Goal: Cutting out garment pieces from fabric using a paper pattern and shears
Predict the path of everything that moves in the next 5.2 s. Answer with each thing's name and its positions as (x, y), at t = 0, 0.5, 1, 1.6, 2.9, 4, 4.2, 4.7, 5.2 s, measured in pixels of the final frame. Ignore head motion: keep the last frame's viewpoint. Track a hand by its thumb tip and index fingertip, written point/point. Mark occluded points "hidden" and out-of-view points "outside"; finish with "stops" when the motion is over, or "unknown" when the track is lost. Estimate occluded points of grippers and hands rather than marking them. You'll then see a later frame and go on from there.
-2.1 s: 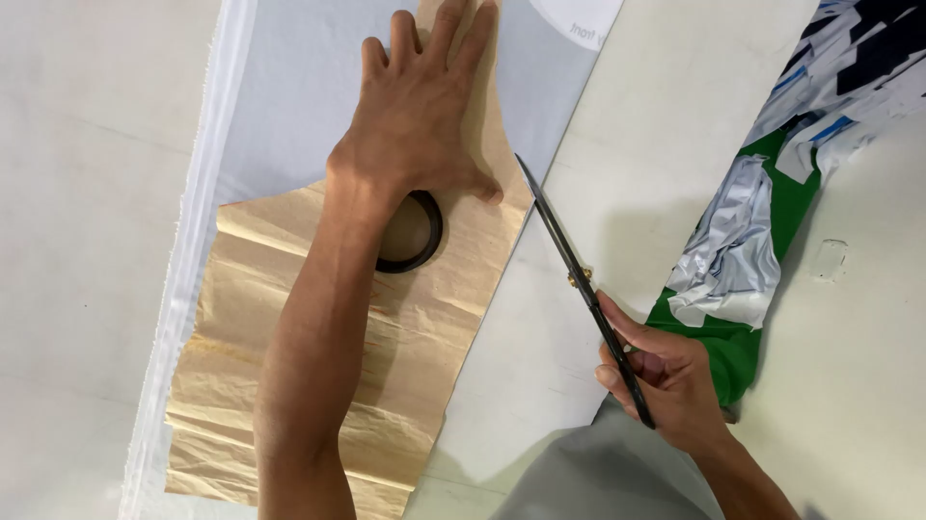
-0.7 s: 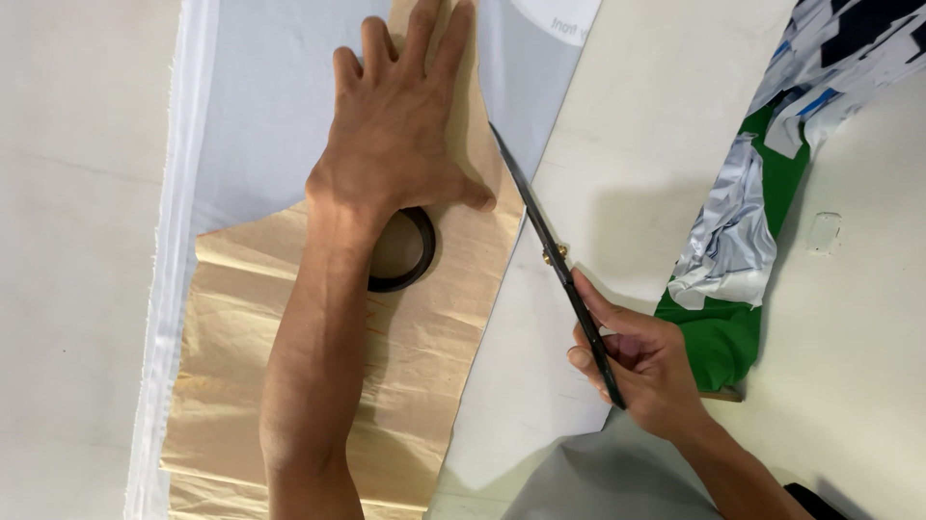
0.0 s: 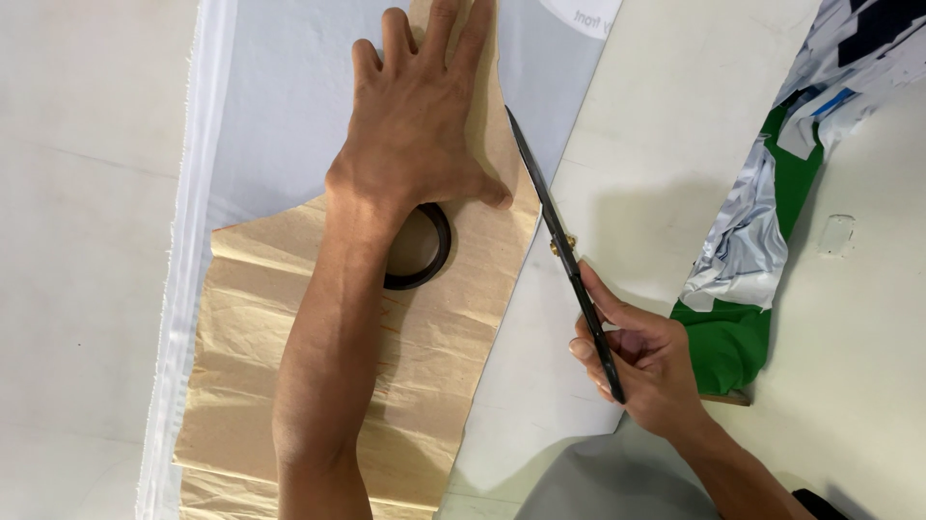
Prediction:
black tailor's shears: (564, 248) (552, 238) (543, 228) (535, 216) (520, 189) (515, 163) (515, 161) (516, 144) (515, 128)
right hand: (574, 347)/(585, 267) (558, 336)/(570, 261) (546, 327)/(562, 253) (536, 315)/(553, 241) (516, 279)/(535, 210) (505, 255)/(527, 182) (506, 251)/(529, 182) (502, 234)/(528, 165) (503, 216)/(527, 150)

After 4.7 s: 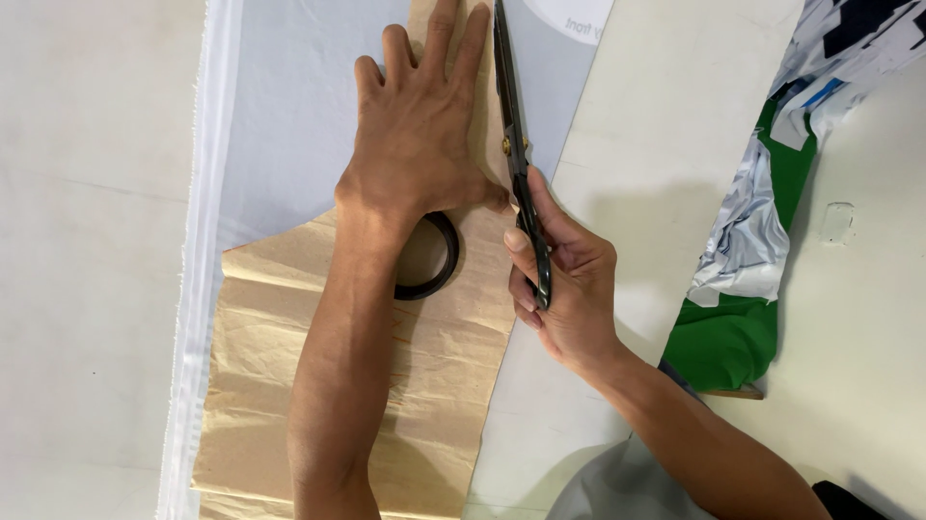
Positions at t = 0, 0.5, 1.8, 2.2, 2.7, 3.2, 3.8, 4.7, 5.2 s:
black tailor's shears: (517, 149) (515, 133) (516, 76) (517, 53) (552, 37) (705, 70) outside outside outside
left hand: (506, 216)/(482, 17) (510, 214)/(479, 10) (510, 201)/(481, 5) (512, 204)/(479, 8) (526, 223)/(465, 19) (444, 79)/(476, 12) (462, 27)/(467, 1) (465, 43)/outside (463, 44)/outside
right hand: (508, 238)/(529, 169) (508, 220)/(527, 155) (512, 164)/(527, 101) (512, 143)/(522, 84) (541, 139)/(564, 60) (777, 137)/(730, 76) outside (736, 1)/outside (735, 16)/outside

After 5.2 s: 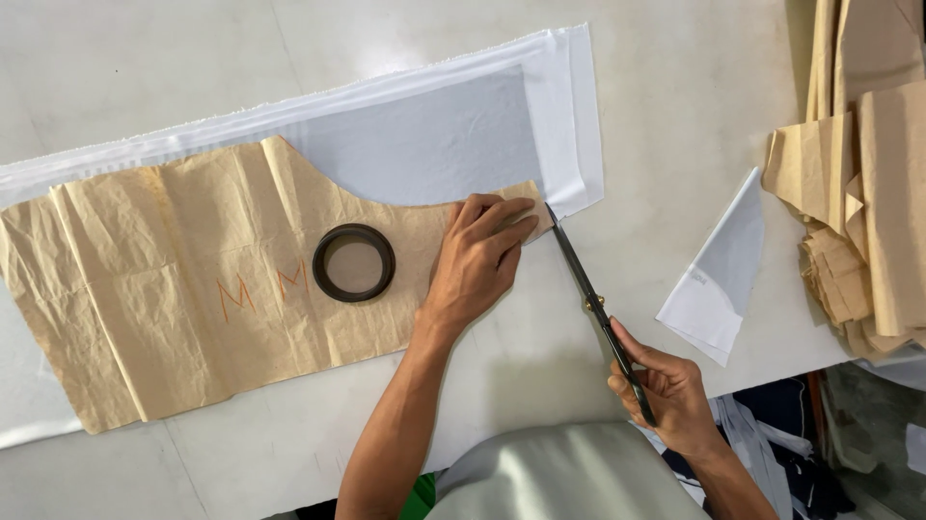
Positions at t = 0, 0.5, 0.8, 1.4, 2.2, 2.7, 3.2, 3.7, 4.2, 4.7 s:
black tailor's shears: (596, 303) (592, 291) (594, 292) (590, 283) (584, 270) (642, 225) (645, 164) (633, 147) (632, 148) (622, 154)
left hand: (510, 236)/(535, 225) (514, 234)/(535, 221) (515, 233)/(536, 220) (517, 235)/(540, 226) (519, 234)/(542, 229) (534, 248)/(537, 234) stops
right hand: (611, 384)/(614, 320) (608, 368)/(610, 308) (612, 372)/(613, 310) (611, 363)/(609, 308) (606, 347)/(603, 295) (720, 264)/(673, 232) (731, 176)/(672, 159) (725, 147)/(662, 134) (733, 154)/(662, 135) (724, 163)/(655, 140)

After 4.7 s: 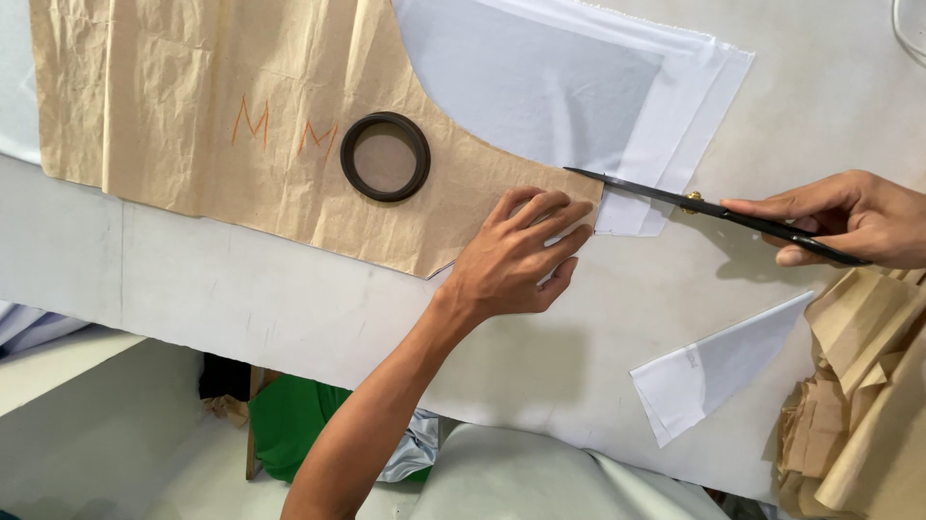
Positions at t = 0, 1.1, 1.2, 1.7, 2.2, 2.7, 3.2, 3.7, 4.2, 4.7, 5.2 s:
black tailor's shears: (693, 204) (664, 195) (663, 195) (650, 194) (636, 190) (620, 188) (611, 190) (597, 189) (592, 196) (586, 204) (577, 199)
left hand: (567, 247)/(584, 231) (566, 247)/(580, 235) (564, 247)/(578, 232) (562, 247)/(573, 238) (562, 247)/(572, 236) (563, 248)/(577, 233) (562, 249)/(576, 234) (563, 250)/(576, 235) (549, 257)/(550, 253) (432, 145)/(400, 106) (434, 141)/(396, 100)
right hand: (783, 267)/(733, 209) (750, 260)/(699, 200) (750, 260)/(700, 199) (734, 262)/(685, 203) (714, 258)/(671, 197) (694, 255)/(653, 198) (680, 259)/(641, 200) (656, 263)/(624, 196) (647, 273)/(620, 207) (638, 280)/(615, 215) (626, 279)/(605, 206)

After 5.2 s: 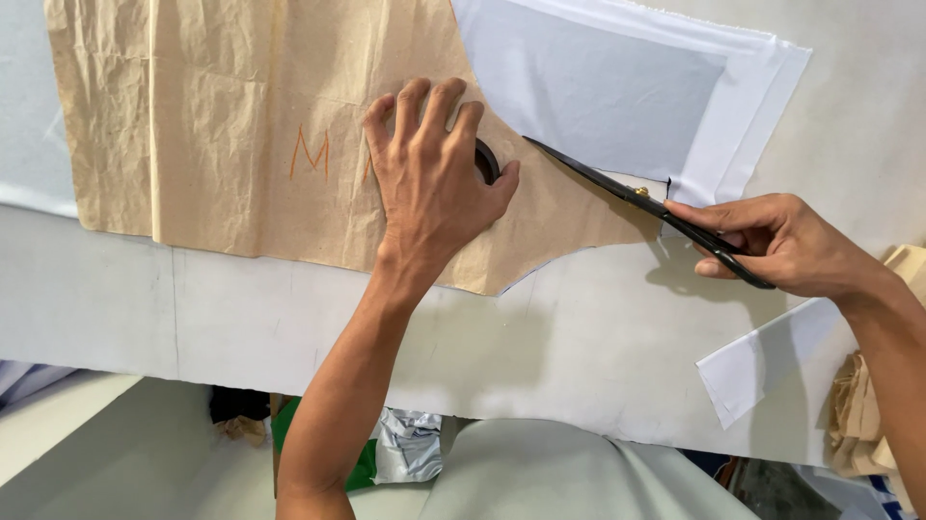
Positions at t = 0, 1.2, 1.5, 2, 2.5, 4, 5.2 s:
black tailor's shears: (639, 199) (602, 195) (592, 194) (577, 198) (566, 198) (545, 193) (527, 167)
left hand: (508, 156)/(473, 119) (455, 116)/(461, 109) (450, 113)/(462, 106) (452, 99)/(450, 79) (454, 92)/(448, 66) (448, 96)/(446, 53) (444, 95)/(445, 44)
right hand: (699, 275)/(669, 205) (650, 275)/(631, 207) (632, 279)/(618, 206) (611, 283)/(603, 214) (591, 288)/(592, 214) (554, 285)/(567, 214) (532, 265)/(543, 193)

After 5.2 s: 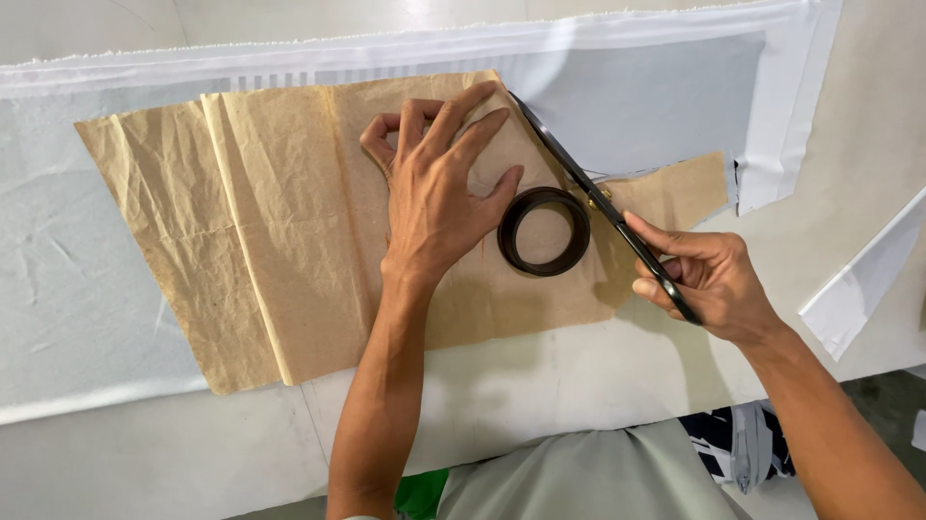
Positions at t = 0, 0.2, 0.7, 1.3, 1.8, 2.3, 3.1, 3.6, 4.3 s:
black tailor's shears: (599, 196) (594, 193) (588, 186) (581, 179) (571, 168) (560, 155) (729, 197) (867, 367) (921, 339)
triangular grey-white fabric offcut: (857, 292) (857, 292) (857, 292) (857, 292) (857, 292) (857, 292) (857, 292) (857, 292) (794, 386)
larger grey-white fabric offcut: (668, 90) (668, 90) (668, 90) (668, 90) (668, 90) (668, 90) (668, 90) (768, 85) (764, 345)
left hand: (511, 164)/(506, 121) (513, 163)/(505, 120) (513, 163)/(505, 113) (510, 164)/(506, 102) (509, 165)/(508, 104) (512, 163)/(506, 107) (518, 163)/(507, 113) (660, 7)/outside (750, 372)/(772, 359)
right hand: (637, 288)/(624, 217) (626, 283)/(619, 213) (619, 274)/(609, 202) (612, 265)/(604, 189) (602, 257)/(598, 182) (589, 243)/(584, 171) (714, 289)/(739, 226) (809, 430)/(863, 396) (879, 403)/(920, 358)

